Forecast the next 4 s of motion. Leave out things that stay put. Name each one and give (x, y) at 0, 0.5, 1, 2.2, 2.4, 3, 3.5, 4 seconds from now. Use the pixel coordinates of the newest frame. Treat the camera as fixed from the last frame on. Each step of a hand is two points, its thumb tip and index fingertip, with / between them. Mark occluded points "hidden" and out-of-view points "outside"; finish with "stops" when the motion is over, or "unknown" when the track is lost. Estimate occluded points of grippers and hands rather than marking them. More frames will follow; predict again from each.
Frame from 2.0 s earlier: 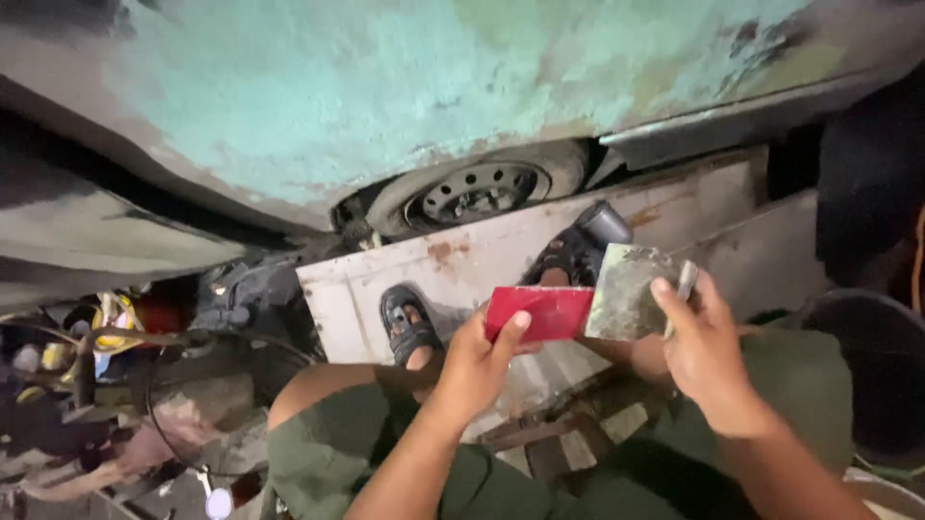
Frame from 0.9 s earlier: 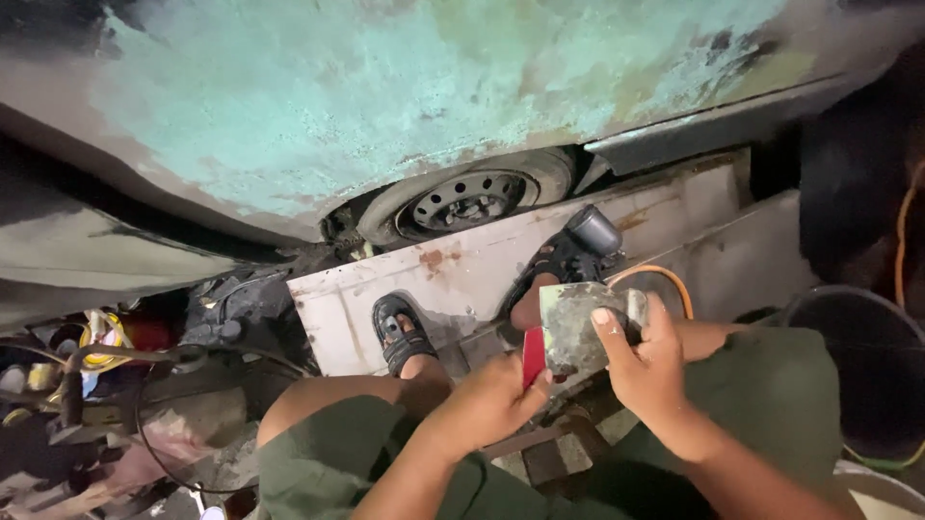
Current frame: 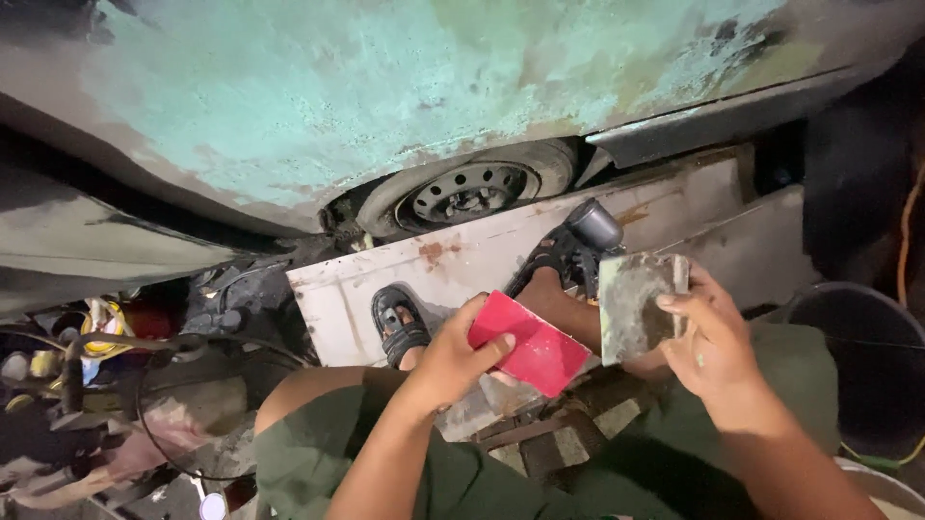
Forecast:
red plastic spreader: (529, 344) (516, 323) (479, 321) (519, 310) (511, 329) (464, 302) (537, 304) (507, 310)
metal putty scraper: (642, 306) (625, 303) (569, 328) (620, 290) (612, 294) (592, 318) (582, 288) (703, 179)
left hand: (525, 346)/(513, 307) (502, 309)/(503, 298) (441, 297)/(452, 285) (511, 325)/(513, 296) (489, 304)/(496, 300) (436, 288)/(452, 286) (512, 330)/(530, 303) (506, 304)/(501, 287)
right hand: (649, 299)/(653, 275) (633, 318)/(634, 289) (588, 355)/(560, 336) (634, 301)/(640, 301) (629, 310)/(626, 329) (614, 337)/(593, 307) (583, 296)/(593, 299) (710, 181)/(710, 186)

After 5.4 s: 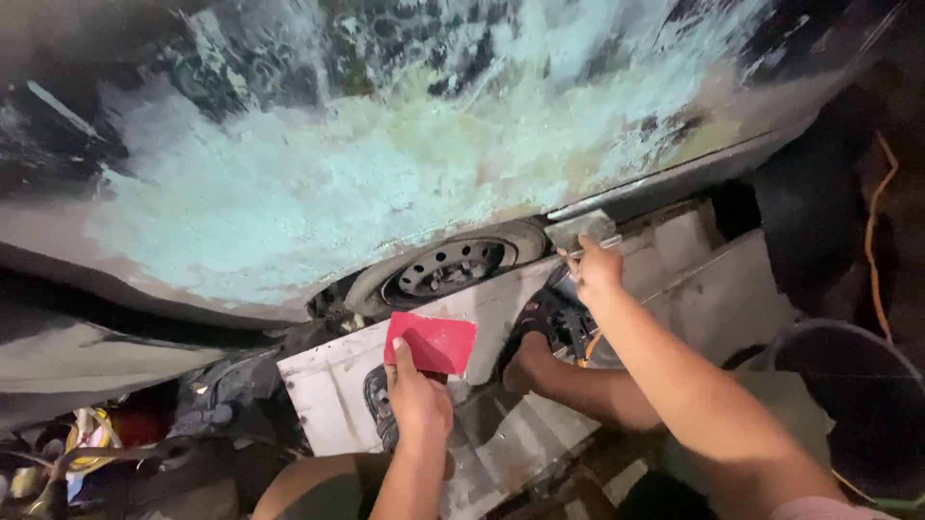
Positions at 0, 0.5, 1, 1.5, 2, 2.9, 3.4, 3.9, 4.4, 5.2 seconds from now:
red plastic spreader: (431, 344) (434, 338) (449, 355) (450, 360) (451, 367) (447, 387) (438, 421) (464, 431) (448, 407) (449, 398)
metal putty scraper: (582, 234) (572, 225) (529, 363) (512, 373) (515, 381) (568, 377) (537, 413) (510, 372) (522, 395) (523, 398)
left hand: (395, 345)/(400, 337) (400, 338)/(397, 336) (426, 348)/(418, 335) (428, 363)/(435, 348) (429, 371)/(448, 361) (401, 373)/(398, 372) (438, 368)/(465, 384) (449, 369)/(463, 375) (438, 366)/(429, 370) (447, 367)/(428, 366)
right hand: (583, 234)/(581, 243) (575, 227)/(580, 229) (542, 366)/(563, 341) (518, 374)/(540, 343) (513, 382)/(564, 346) (577, 375)/(591, 331) (560, 413)/(546, 390) (510, 362)/(546, 359) (523, 389)/(546, 368) (517, 397)/(540, 369)

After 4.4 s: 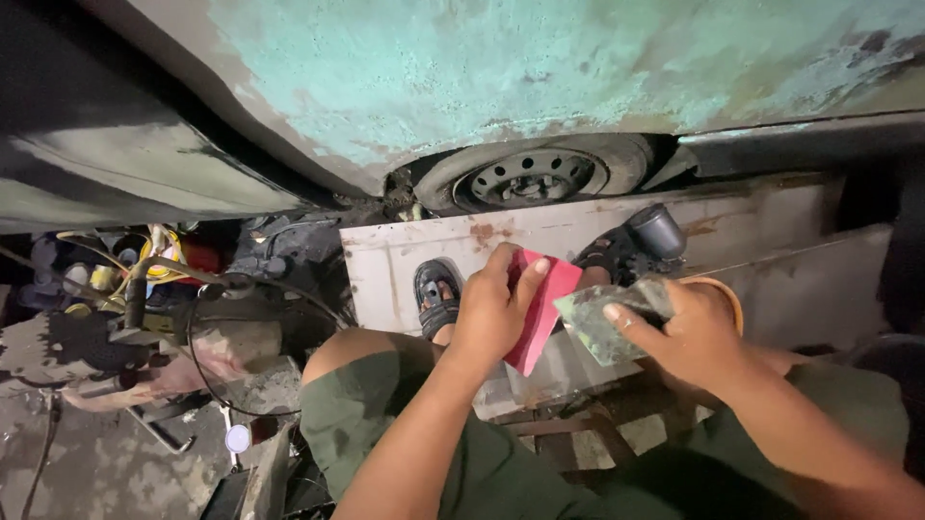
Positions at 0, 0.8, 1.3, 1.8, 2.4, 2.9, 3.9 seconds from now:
red plastic spreader: (539, 309) (539, 301) (471, 248) (438, 235) (438, 227) (438, 228) (533, 260)
metal putty scraper: (611, 319) (606, 323) (590, 326) (551, 224) (569, 164) (515, 166) (618, 292)
left hand: (543, 264)/(524, 268) (549, 269)/(522, 264) (442, 236)/(450, 245) (426, 242)/(421, 244) (426, 233)/(423, 237) (426, 230)/(425, 238) (520, 265)/(523, 249)
right hand: (616, 314)/(645, 300) (603, 321)/(630, 301) (595, 314)/(595, 318) (561, 224)/(562, 232) (573, 154)/(582, 149) (529, 171)/(526, 169) (633, 286)/(635, 285)

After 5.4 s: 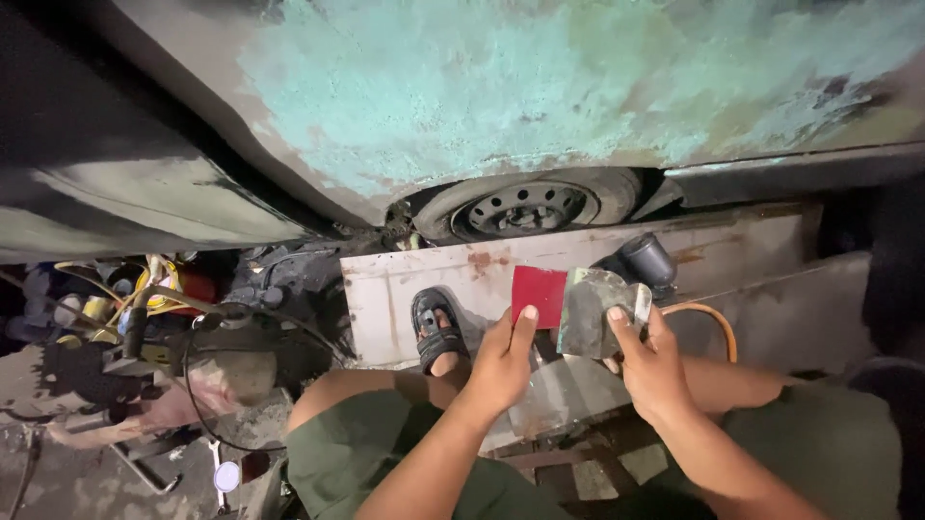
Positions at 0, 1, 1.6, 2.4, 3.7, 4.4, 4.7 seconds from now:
red plastic spreader: (542, 298) (545, 296) (564, 298) (577, 330) (575, 308) (566, 297) (573, 297)
metal putty scraper: (601, 313) (593, 319) (660, 308) (635, 321) (645, 315) (654, 320) (615, 331)
left hand: (532, 316)/(544, 313) (547, 320)/(553, 341) (549, 307)/(562, 308) (583, 351)/(563, 373) (570, 331)/(588, 312) (545, 309)/(573, 314) (547, 316)/(559, 359)
right hand: (617, 310)/(613, 304) (608, 311)/(633, 294) (678, 303)/(675, 308) (654, 318)/(655, 299) (661, 313)/(660, 301) (660, 315)/(696, 303) (624, 331)/(640, 328)

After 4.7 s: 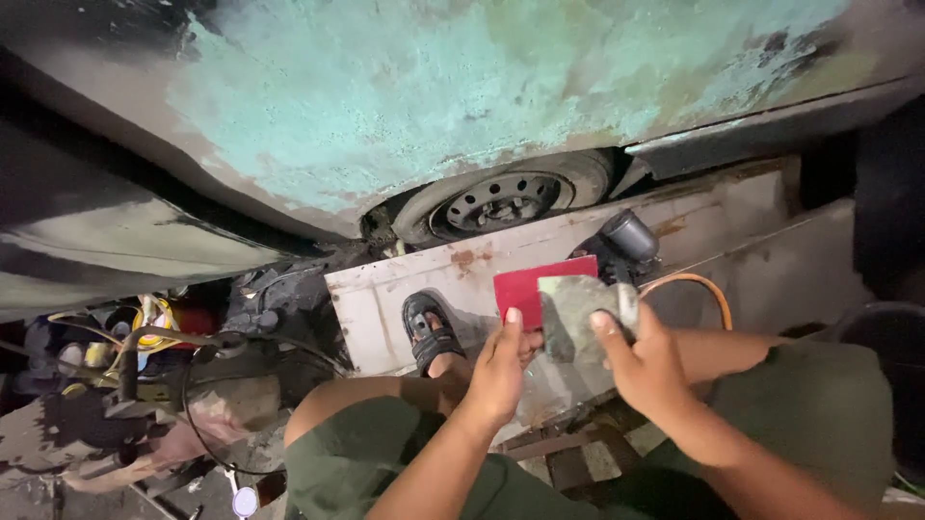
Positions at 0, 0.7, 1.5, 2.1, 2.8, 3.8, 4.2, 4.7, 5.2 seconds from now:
red plastic spreader: (535, 290) (550, 312) (548, 306) (552, 301) (543, 347) (528, 333) (496, 319) (468, 292) (474, 256)
metal putty scraper: (584, 318) (630, 285) (646, 290) (605, 319) (604, 319) (591, 363) (592, 368) (726, 212) (768, 99)
left hand: (511, 313)/(528, 354) (542, 332)/(547, 349) (521, 330)/(558, 301) (514, 329)/(541, 299) (527, 322)/(536, 323) (513, 306)/(516, 333) (459, 295)/(481, 295) (431, 279)/(446, 283) (452, 264)/(457, 263)
right hand: (591, 317)/(609, 311) (647, 279)/(642, 285) (669, 287)/(659, 270) (626, 318)/(619, 296) (627, 316)/(624, 309) (603, 352)/(597, 325) (591, 373)/(615, 379) (723, 213)/(725, 221) (759, 101)/(777, 99)

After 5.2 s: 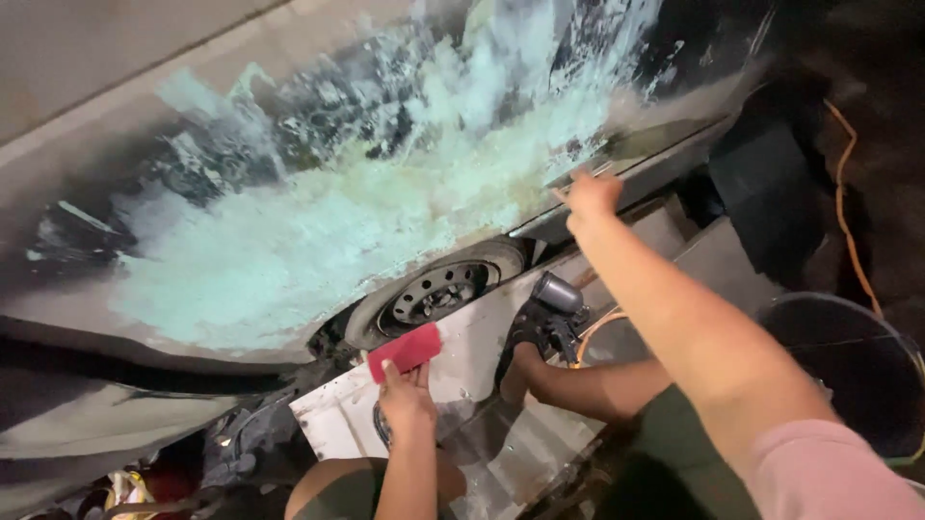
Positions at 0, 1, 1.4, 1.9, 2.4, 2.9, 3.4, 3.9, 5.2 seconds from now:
red plastic spreader: (405, 351) (321, 258) (344, 339) (331, 326) (248, 259) (334, 363) (327, 382) (299, 378) (345, 354)
metal putty scraper: (582, 176) (512, 149) (343, 225) (394, 289) (526, 386) (408, 320) (318, 278) (372, 316) (365, 245)
left hand: (385, 364)/(393, 361) (303, 279)/(305, 281) (326, 355)/(336, 347) (318, 341)/(332, 341) (233, 272)/(242, 257) (319, 375)/(333, 367) (315, 399)/(327, 390) (286, 398)/(298, 393) (344, 369)/(346, 365)
right hand: (575, 181)/(592, 174) (504, 170)/(508, 158) (360, 242)/(324, 240) (405, 302)/(384, 295) (539, 390)/(512, 372) (416, 326)/(400, 307) (320, 302)/(291, 299) (382, 298)/(401, 301) (374, 270)/(340, 257)

